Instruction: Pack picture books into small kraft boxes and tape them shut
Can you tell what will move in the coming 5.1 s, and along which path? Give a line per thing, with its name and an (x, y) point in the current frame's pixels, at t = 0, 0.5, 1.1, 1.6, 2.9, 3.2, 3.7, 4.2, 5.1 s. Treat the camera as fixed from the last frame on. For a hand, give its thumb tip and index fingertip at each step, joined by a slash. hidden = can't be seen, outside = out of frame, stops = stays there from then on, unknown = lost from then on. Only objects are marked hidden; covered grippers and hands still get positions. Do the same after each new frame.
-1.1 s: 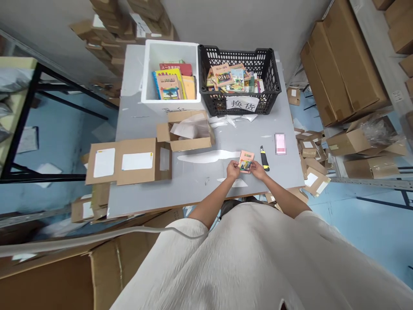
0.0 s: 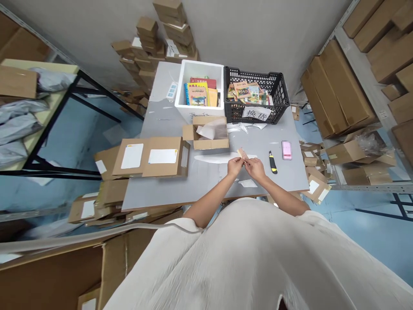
small pink picture book: (243, 155) (244, 160) (243, 155) (244, 155) (206, 119) (199, 111) (195, 95) stops
left hand: (245, 157)/(245, 162) (241, 158)/(239, 163) (248, 155)/(246, 162) (242, 152)/(240, 158) (203, 132)/(203, 130) (196, 121)/(195, 119) (197, 120)/(197, 114) (203, 118)/(202, 109) (193, 134)/(190, 125)
right hand: (243, 164)/(242, 165) (251, 163)/(252, 163) (247, 164)/(245, 164) (252, 161)/(252, 158) (214, 128)/(217, 127) (206, 116)/(210, 118) (198, 114)/(200, 111) (199, 118)/(199, 116) (228, 133)/(231, 129)

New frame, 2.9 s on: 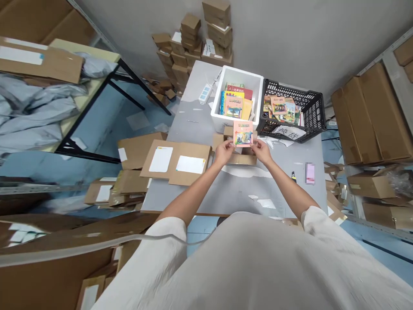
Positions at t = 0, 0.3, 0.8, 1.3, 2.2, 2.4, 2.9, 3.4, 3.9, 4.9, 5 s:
open kraft box: (239, 152) (239, 152) (239, 152) (239, 152) (239, 147) (240, 147) (246, 153) (259, 166) (252, 171) (38, 217) (26, 223)
white packing sheet: (238, 150) (238, 150) (238, 150) (238, 150) (240, 145) (242, 146) (248, 151) (260, 163) (255, 164) (66, 200) (55, 206)
small pink picture book: (243, 133) (236, 123) (235, 107) stops
left hand: (235, 145)/(235, 142) (229, 132)/(228, 129) (230, 131)/(231, 124) (236, 129)/(236, 119) (223, 144)/(222, 134) (228, 158)/(231, 144) (235, 170)/(237, 149) (249, 183)/(247, 160) (243, 188)/(238, 163) (92, 231)/(36, 218) (84, 234)/(23, 224)
right hand: (249, 144)/(250, 142) (240, 129)/(242, 130) (233, 126)/(234, 122) (234, 130)/(234, 127) (256, 148)/(259, 143) (256, 151)/(257, 146) (260, 157)/(259, 153) (272, 165)/(271, 161) (266, 164)/(265, 158) (99, 186)/(107, 172) (86, 189)/(95, 177)

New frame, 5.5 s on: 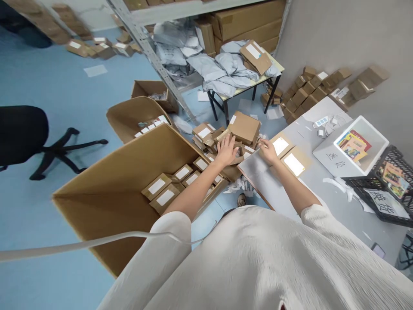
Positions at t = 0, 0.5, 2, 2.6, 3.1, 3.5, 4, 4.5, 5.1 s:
taped kraft box with white labels: (295, 163) (290, 166) (323, 193) (336, 213) (333, 213) (328, 209) (328, 212) (334, 210) (329, 210)
left hand: (237, 147)/(235, 136) (267, 158)/(269, 148) (303, 196)/(309, 194) (319, 216)/(324, 214) (321, 215)/(321, 217) (318, 206)/(323, 204) (323, 200)/(322, 187) (327, 196)/(322, 186) (323, 200)/(323, 186)
right hand: (258, 143)/(257, 140) (286, 160)/(284, 156) (318, 208)/(318, 206) (338, 224)/(338, 218) (338, 214)/(345, 208) (336, 222)/(339, 220) (342, 222)/(350, 216) (353, 225)/(351, 224) (342, 223)/(346, 219)

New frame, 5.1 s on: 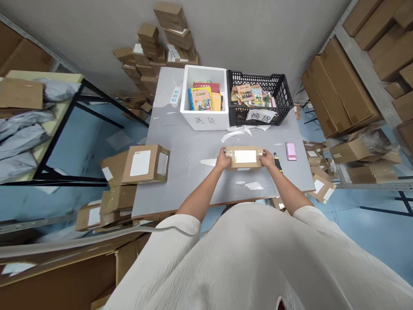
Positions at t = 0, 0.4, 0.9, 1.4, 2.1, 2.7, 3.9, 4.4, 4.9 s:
taped kraft box with white labels: (245, 158) (246, 160) (245, 160) (245, 160) (248, 157) (248, 157) (234, 152) (256, 150) (238, 151)
left hand: (232, 157)/(226, 146) (233, 160)/(223, 144) (229, 161)/(224, 156) (231, 163)/(225, 153) (231, 157)/(228, 155) (239, 165)/(242, 160) (225, 159)/(225, 153) (254, 159)/(259, 154) (243, 155)/(239, 149)
right hand: (258, 156)/(260, 150) (259, 158)/(265, 147) (260, 160)/(263, 159) (259, 162)/(262, 153) (264, 154)/(265, 154) (264, 157)/(265, 160) (244, 157)/(247, 148) (267, 155)/(268, 148) (255, 154)/(255, 152)

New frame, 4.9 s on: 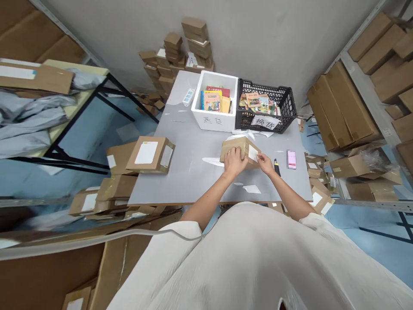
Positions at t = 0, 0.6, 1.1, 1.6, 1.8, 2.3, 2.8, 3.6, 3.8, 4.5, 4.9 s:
black and yellow utility knife: (277, 167) (277, 167) (276, 164) (275, 167) (275, 168) (277, 167) (256, 149) (241, 157) (241, 157) (246, 156) (254, 157)
left hand: (244, 157)/(241, 151) (225, 165)/(223, 157) (239, 170)/(243, 163) (239, 174)/(242, 164) stops
right hand: (256, 157)/(256, 156) (254, 162)/(254, 161) (269, 168)/(268, 166) (274, 174)/(275, 171) (273, 174)/(275, 170) (275, 169)/(277, 166) (258, 153)/(256, 152) (242, 158)/(241, 157) (242, 158)/(240, 157) (248, 158)/(247, 157) (255, 159)/(255, 159)

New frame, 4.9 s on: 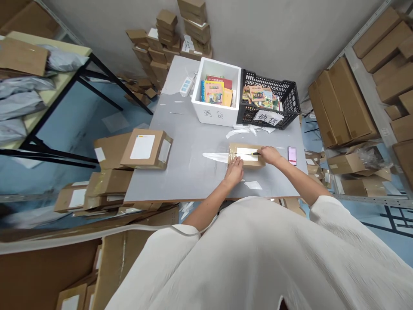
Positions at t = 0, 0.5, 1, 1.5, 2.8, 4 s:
black and yellow utility knife: (257, 153) (273, 156) (274, 160) (273, 161) (267, 159) (274, 154)
left hand: (241, 171)/(244, 160) (240, 171)/(244, 160) (246, 168)/(249, 161) (251, 168)/(256, 160) (247, 156)/(251, 147) (247, 157)/(251, 147)
right hand: (259, 155)/(258, 156) (276, 158)/(274, 159) (278, 162)/(274, 161) (276, 164)/(272, 162) (270, 160)/(267, 160) (274, 158)/(273, 152)

